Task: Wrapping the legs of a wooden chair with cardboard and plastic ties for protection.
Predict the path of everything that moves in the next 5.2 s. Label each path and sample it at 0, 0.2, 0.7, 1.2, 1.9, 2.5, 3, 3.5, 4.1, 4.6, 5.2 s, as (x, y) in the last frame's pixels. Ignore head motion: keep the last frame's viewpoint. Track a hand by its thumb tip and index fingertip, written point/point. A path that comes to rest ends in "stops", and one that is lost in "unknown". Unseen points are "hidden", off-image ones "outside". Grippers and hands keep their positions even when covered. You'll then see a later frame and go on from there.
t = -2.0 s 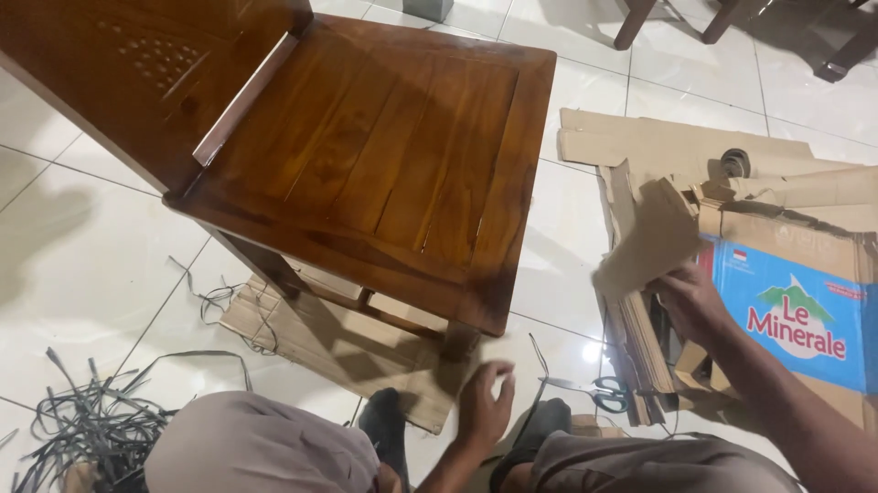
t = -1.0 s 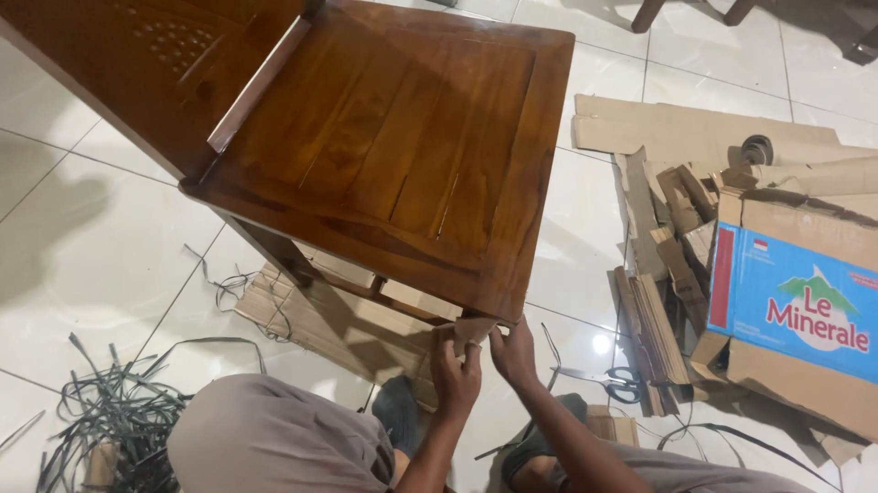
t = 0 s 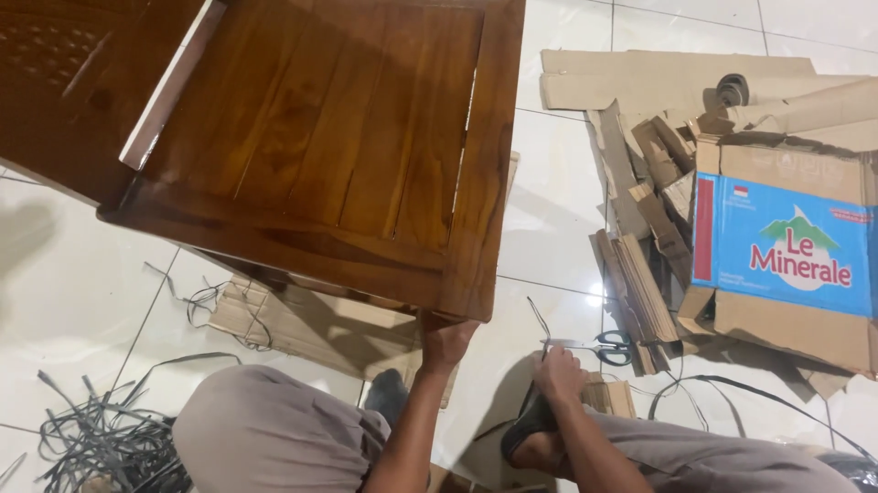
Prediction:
brown corrugated cardboard piece: (447, 319) (453, 318) (451, 311) (449, 313) (449, 318) (449, 316) (444, 339) (443, 338) (449, 323) (440, 333) (440, 333)
black plastic tie: (546, 348) (540, 346) (531, 347) (523, 323) (481, 318) (473, 322) (453, 322) (456, 320) (447, 330) (455, 332) (444, 346)
left hand: (486, 305)/(472, 323) (488, 295)/(477, 324) (483, 310)/(460, 287) (482, 304)/(459, 299) (482, 314)/(454, 279) (472, 321)/(462, 285) (417, 292)/(424, 281) (429, 293)/(437, 303) (447, 328)/(450, 335) (449, 330)/(450, 331) (448, 343)/(452, 346)
right hand: (530, 351)/(546, 353) (534, 360)/(546, 359) (533, 361)/(538, 363) (520, 327)/(526, 328) (477, 302)/(471, 300) (443, 325)/(454, 302) (446, 327)/(451, 305) (446, 328)/(458, 314) (448, 321)/(474, 285) (471, 336)/(474, 334) (454, 372)/(454, 369)

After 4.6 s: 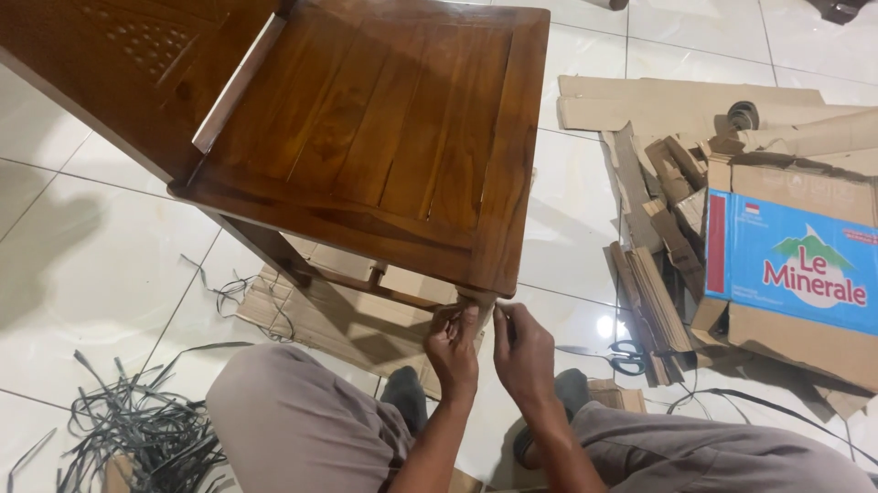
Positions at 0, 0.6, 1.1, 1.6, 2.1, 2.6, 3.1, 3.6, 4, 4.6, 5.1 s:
black plastic tie: (483, 307) (473, 319) (472, 325) (465, 319) (474, 316) (476, 313) (475, 311) (476, 308) (477, 316) (487, 299) (484, 298)
left hand: (474, 312)/(474, 314) (472, 325)/(476, 328) (472, 335)/(475, 335) (474, 338)/(473, 335) (467, 324)/(472, 327) (474, 317)/(470, 324) (459, 309)/(472, 309) (468, 321)/(483, 309) (459, 313)/(459, 328) (418, 294)/(427, 308) (408, 287)/(425, 317)
right hand: (494, 317)/(497, 316) (478, 351)/(478, 347) (482, 335)/(479, 340) (469, 318)/(472, 328) (478, 324)/(476, 320) (483, 325)/(479, 322) (485, 315)/(481, 320) (480, 324)/(475, 324) (494, 332)/(488, 319) (514, 294)/(512, 302) (523, 274)/(516, 282)

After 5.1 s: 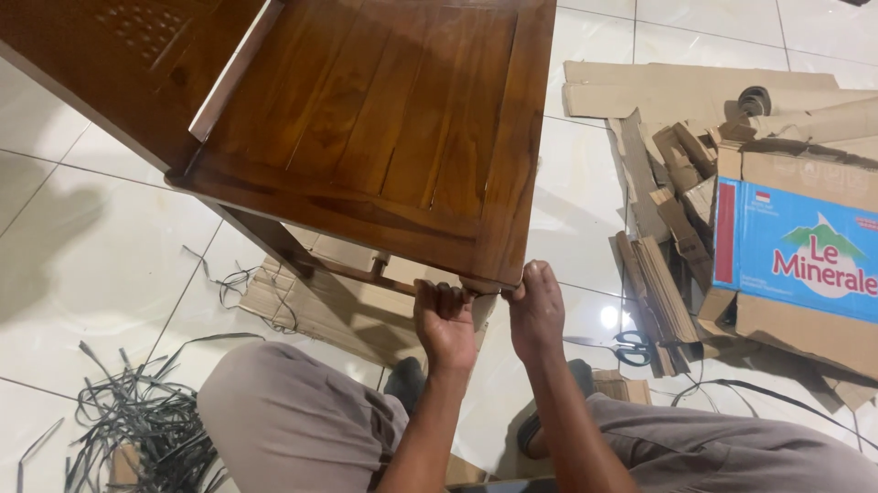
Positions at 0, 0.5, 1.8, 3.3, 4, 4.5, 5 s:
left hand: (414, 280)/(431, 310) (424, 258)/(437, 286) (478, 301)/(474, 308) (467, 304)/(478, 301) (488, 300)/(499, 297) stops
right hand: (531, 267)/(524, 276) (521, 285)/(521, 289) (503, 292)/(502, 289) (491, 311)/(485, 309) (503, 307)/(497, 304) (507, 305)/(509, 305) (499, 304)/(493, 299)

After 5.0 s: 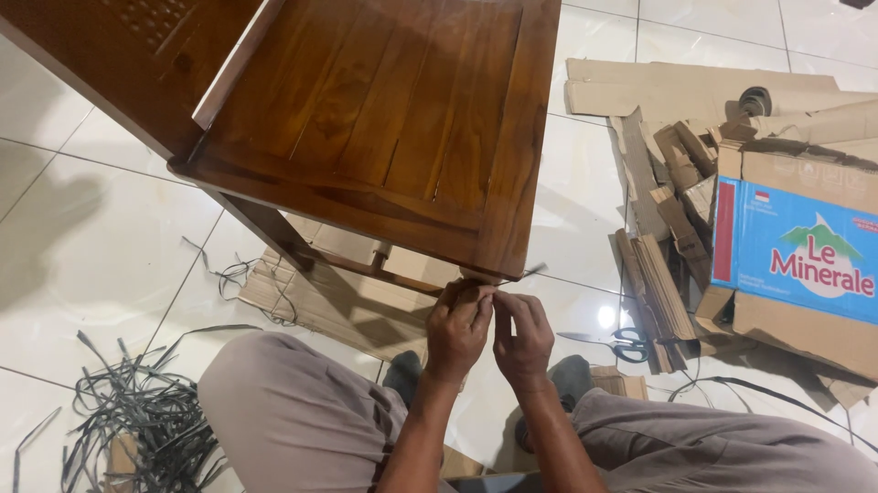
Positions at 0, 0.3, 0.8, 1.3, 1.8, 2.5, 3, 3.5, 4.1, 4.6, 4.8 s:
left hand: (490, 292)/(497, 290) (489, 292)/(493, 290) (487, 305)/(492, 297) (479, 296)/(483, 293) (471, 296)/(473, 295) (479, 290)/(480, 302) (498, 295)/(493, 299) (492, 290)/(491, 296) (494, 295)/(494, 304) stops
right hand: (502, 300)/(495, 294) (498, 300)/(491, 297) (496, 301)/(490, 304) (492, 299)/(492, 300) (511, 290)/(512, 295) (522, 294)/(519, 297) (529, 278)/(524, 287) (521, 268)/(516, 276) (522, 257)/(515, 265) (531, 261)/(522, 268) (531, 263)/(523, 271)

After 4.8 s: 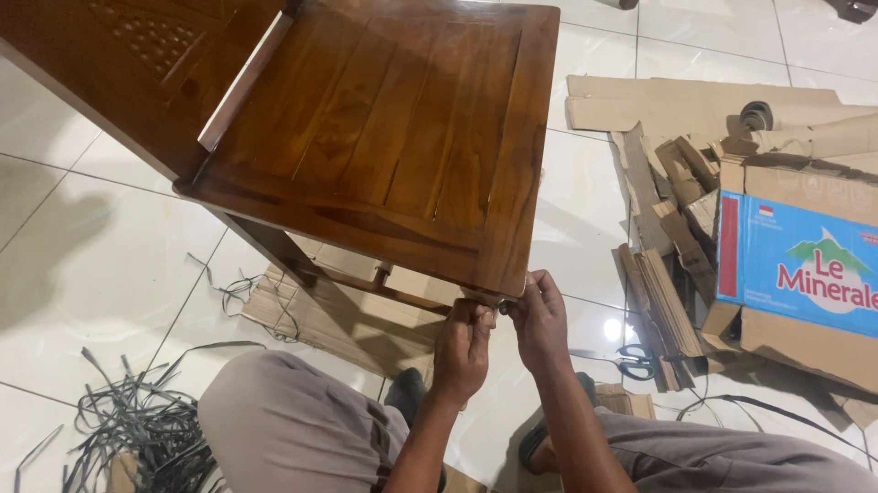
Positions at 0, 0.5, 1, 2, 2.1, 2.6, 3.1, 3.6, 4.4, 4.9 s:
brown corrugated cardboard piece: (481, 299) (481, 299) (481, 299) (481, 299) (481, 299) (481, 299) (478, 312) (480, 312) (462, 295) (462, 295)
black plastic tie: (499, 305) (501, 306) (502, 305) (497, 317) (497, 315) (480, 296) stops
left hand: (488, 311)/(489, 322) (487, 315)/(488, 314) (477, 314)/(483, 313) (486, 319)/(487, 316) (483, 318)/(485, 316) (470, 325)/(454, 301) (492, 325)/(469, 289) (503, 319)/(477, 292) (397, 345)/(387, 331) (373, 356)/(364, 349)
right hand: (529, 277)/(520, 284) (529, 270)/(520, 282) (536, 279)/(528, 289) (528, 299)/(516, 296) (525, 297)/(515, 296) (507, 314)/(503, 290) (484, 327)/(499, 287) (483, 326)/(493, 306) (416, 373)/(419, 364) (400, 403)/(406, 375)

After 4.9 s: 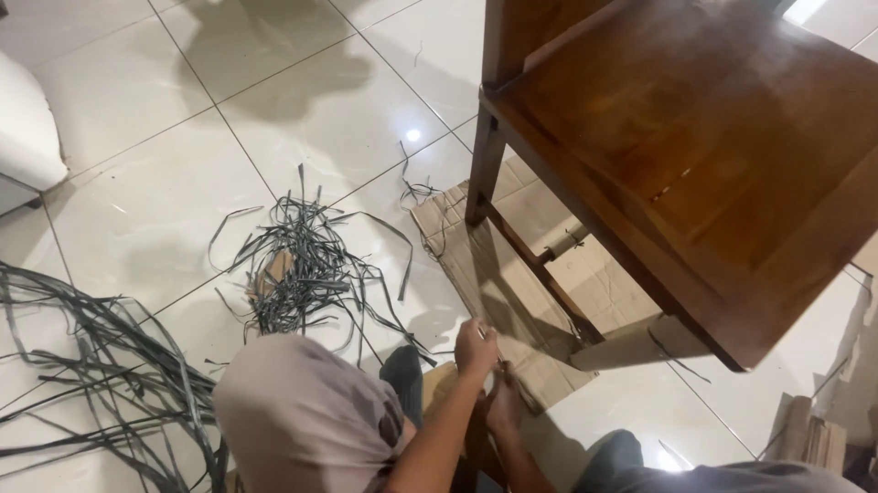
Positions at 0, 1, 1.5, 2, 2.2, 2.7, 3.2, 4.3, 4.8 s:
thin black plastic tie: (487, 336) (475, 285) (526, 335) (565, 370) (620, 416) (634, 410) (624, 385) (603, 377) (600, 381)
left hand: (488, 331)/(483, 320) (474, 293)/(477, 286) (529, 337)/(523, 330) (541, 362)/(543, 364) (542, 372)/(547, 371) (516, 325)/(504, 304) (607, 325)/(603, 299) (607, 375)/(600, 372) (614, 383)/(607, 379)
right hand: (479, 385)/(496, 366) (465, 397)/(475, 373) (543, 332)/(535, 337) (606, 373)/(607, 380) (656, 406)/(659, 419) (682, 381)/(674, 385) (627, 370)/(626, 372) (613, 381)/(602, 381) (602, 386)/(593, 390)

